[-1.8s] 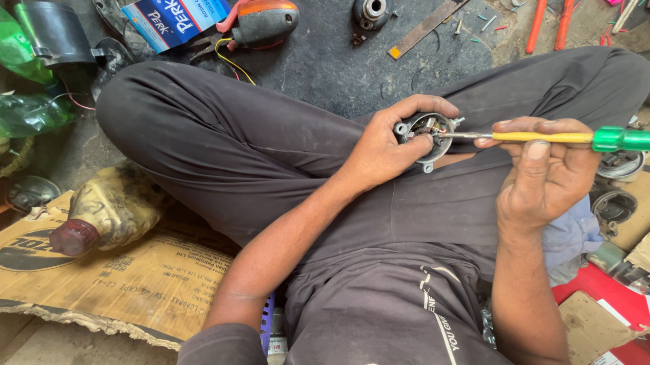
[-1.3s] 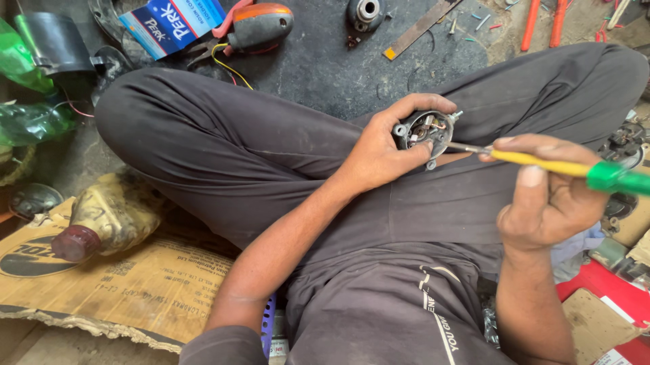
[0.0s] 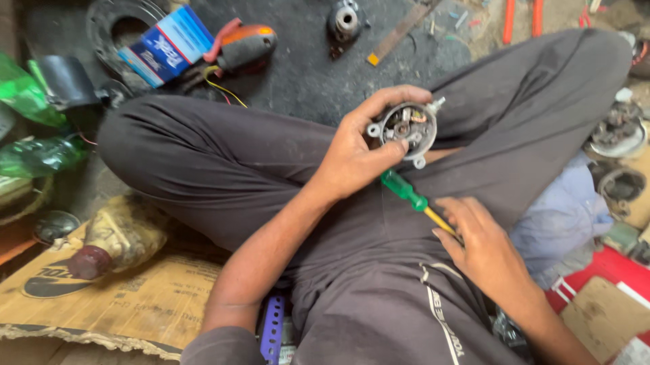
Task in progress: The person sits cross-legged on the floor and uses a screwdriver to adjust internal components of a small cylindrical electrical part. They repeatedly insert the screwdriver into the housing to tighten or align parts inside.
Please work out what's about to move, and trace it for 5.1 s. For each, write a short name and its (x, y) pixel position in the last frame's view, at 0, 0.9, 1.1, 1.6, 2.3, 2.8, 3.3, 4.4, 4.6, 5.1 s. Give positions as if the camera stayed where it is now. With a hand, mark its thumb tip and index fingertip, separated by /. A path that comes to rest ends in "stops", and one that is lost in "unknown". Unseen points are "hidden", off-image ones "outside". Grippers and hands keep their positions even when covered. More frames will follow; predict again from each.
green and yellow screwdriver: (427, 210) (439, 201) stops
round metal motor brush housing: (407, 130) (425, 148) (439, 140) (423, 114) stops
left hand: (399, 145)/(418, 104) (417, 161)/(437, 122) (431, 152)/(450, 114) (414, 125)/(426, 90) (426, 121)/(430, 87) (423, 123)/(433, 88) stops
right hand: (436, 236)/(441, 206) (481, 216)/(480, 206) (487, 173)/(483, 158) (452, 123)/(452, 111) (440, 124)/(433, 110) (435, 126)/(429, 113) (434, 124)/(431, 113) (432, 121)/(428, 113) (433, 123)/(428, 115) (438, 123)/(431, 110)

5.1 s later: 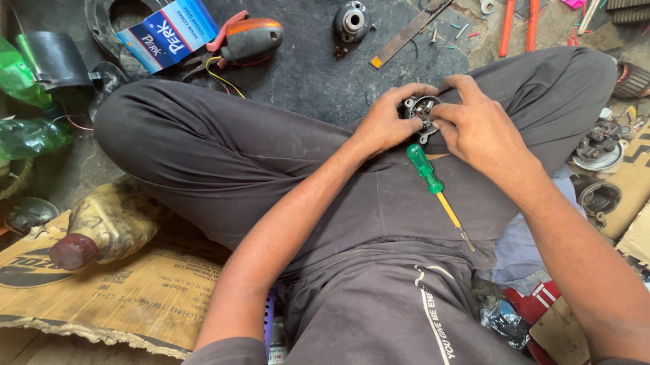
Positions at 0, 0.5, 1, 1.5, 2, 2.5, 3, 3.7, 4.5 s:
green and yellow screwdriver: (441, 197) (441, 197) (441, 197) (441, 197) (441, 197) (441, 197) (441, 197) (567, 140) (523, 132)
left hand: (420, 123)/(435, 92) (420, 123)/(436, 94) (421, 124)/(435, 95) (421, 123)/(434, 94) (421, 119)/(427, 89) (421, 122)/(435, 92) (420, 121)/(435, 91) (418, 121)/(421, 99) (424, 123)/(430, 118)
right hand: (440, 126)/(434, 112) (436, 125)/(429, 117) (436, 127)/(427, 117) (432, 126)/(428, 118) (439, 133)/(434, 119) (437, 129)/(429, 119) (453, 125)/(450, 104) (561, 151)/outside (517, 141)/(607, 139)

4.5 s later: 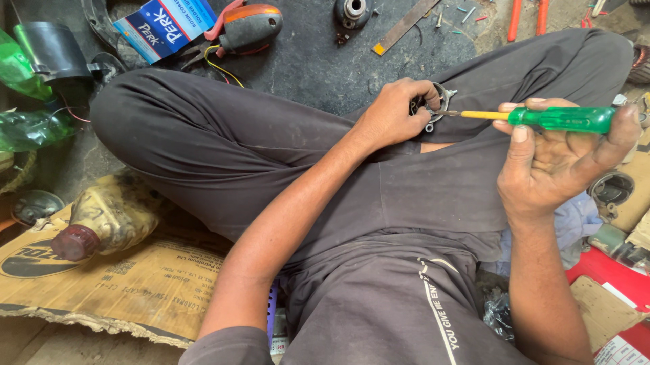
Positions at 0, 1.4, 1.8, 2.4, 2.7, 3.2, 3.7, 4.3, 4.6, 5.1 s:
green and yellow screwdriver: (528, 118) (499, 115) (488, 123) (501, 125) (493, 134) (493, 136) (492, 123) (498, 126) (487, 129) (497, 129)
right hand: (523, 127)/(618, 123) (528, 109)/(557, 81) (523, 137)/(517, 123) (521, 130)/(546, 114) (526, 164)/(525, 160) (507, 144)/(527, 138) (506, 135)/(528, 117) (515, 133)/(537, 120) (500, 139)/(522, 125) (509, 131)/(537, 116)

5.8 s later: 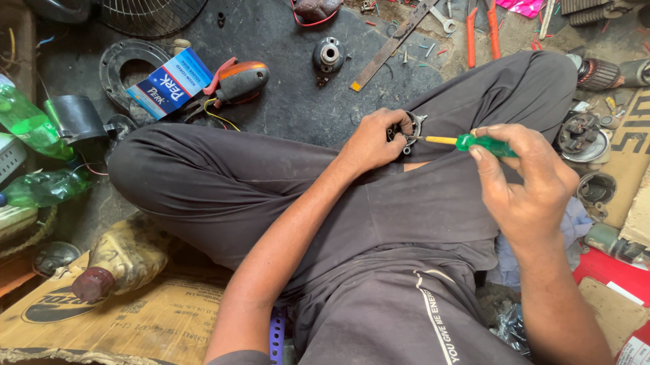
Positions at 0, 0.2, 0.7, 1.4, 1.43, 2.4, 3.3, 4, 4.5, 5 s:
green and yellow screwdriver: (464, 142) (461, 142) (450, 144) (447, 145) (446, 145) (460, 145) (463, 145) (461, 143) (465, 142) (467, 140)
right hand: (475, 143)/(494, 126) (472, 145)/(489, 131) (461, 148)/(468, 118) (467, 162)/(466, 131) (467, 162)/(466, 131) (483, 151)/(498, 130) (482, 151)/(499, 142) (476, 146)/(488, 125) (483, 150)/(487, 125) (481, 139)/(490, 125)

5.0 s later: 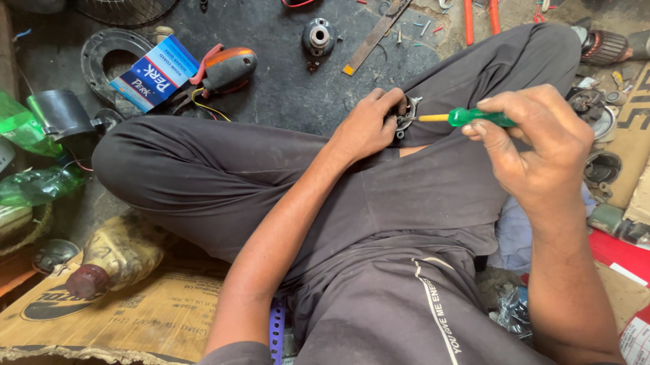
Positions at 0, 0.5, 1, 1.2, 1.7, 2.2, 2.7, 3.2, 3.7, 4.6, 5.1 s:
green and yellow screwdriver: (457, 118) (460, 126) (460, 137) (465, 130) (461, 137) (458, 141) (457, 134) (428, 216) (446, 193) stops
round metal motor brush housing: (399, 113) (398, 114) (397, 114) (395, 115) (393, 114) (392, 114) (391, 113) (378, 112) (385, 125) (386, 142) (385, 135)
left hand: (393, 117)/(400, 108) (394, 118)/(402, 111) (393, 119)/(401, 113) (391, 119)/(399, 110) (390, 123)/(397, 110) (389, 124)/(397, 110) (392, 121)/(397, 106) (378, 136)/(362, 90) (372, 132)/(382, 99) (371, 137)/(392, 118) (372, 136)/(376, 111)
right hand: (476, 118)/(486, 103) (493, 132)/(493, 120) (475, 162)/(489, 147) (470, 123)/(490, 129) (485, 160)/(462, 141) (470, 164)/(459, 143) (480, 163)/(465, 138) (438, 231)/(436, 215) (351, 26)/(354, 13) (338, 39)/(342, 32) (383, 17)/(381, 11)

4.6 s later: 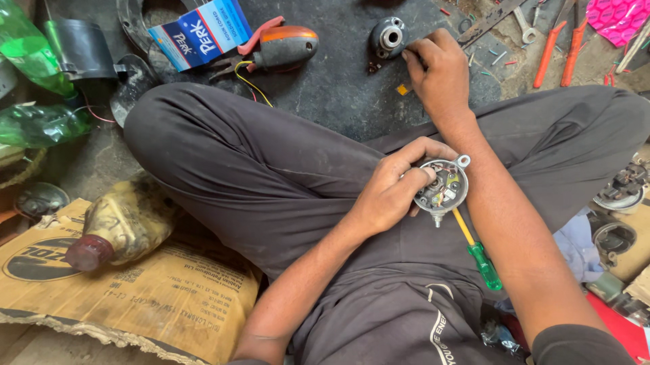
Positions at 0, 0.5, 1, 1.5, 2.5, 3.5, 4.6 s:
round metal motor brush housing: (440, 186) (436, 175) (439, 164) (441, 165) (433, 147) (437, 148) (441, 145)
left hand: (426, 177)/(452, 162) (423, 172)/(432, 147) (431, 163)/(437, 139) (437, 165)/(438, 148) (428, 144)/(423, 137) (432, 140)/(422, 127) (440, 139)/(438, 121)
right hand: (405, 53)/(412, 48) (464, 47)/(463, 40) (453, 175)/(466, 156) (456, 164)/(464, 156) (468, 142)/(463, 134) (465, 142)/(463, 137) (455, 151)/(456, 145)

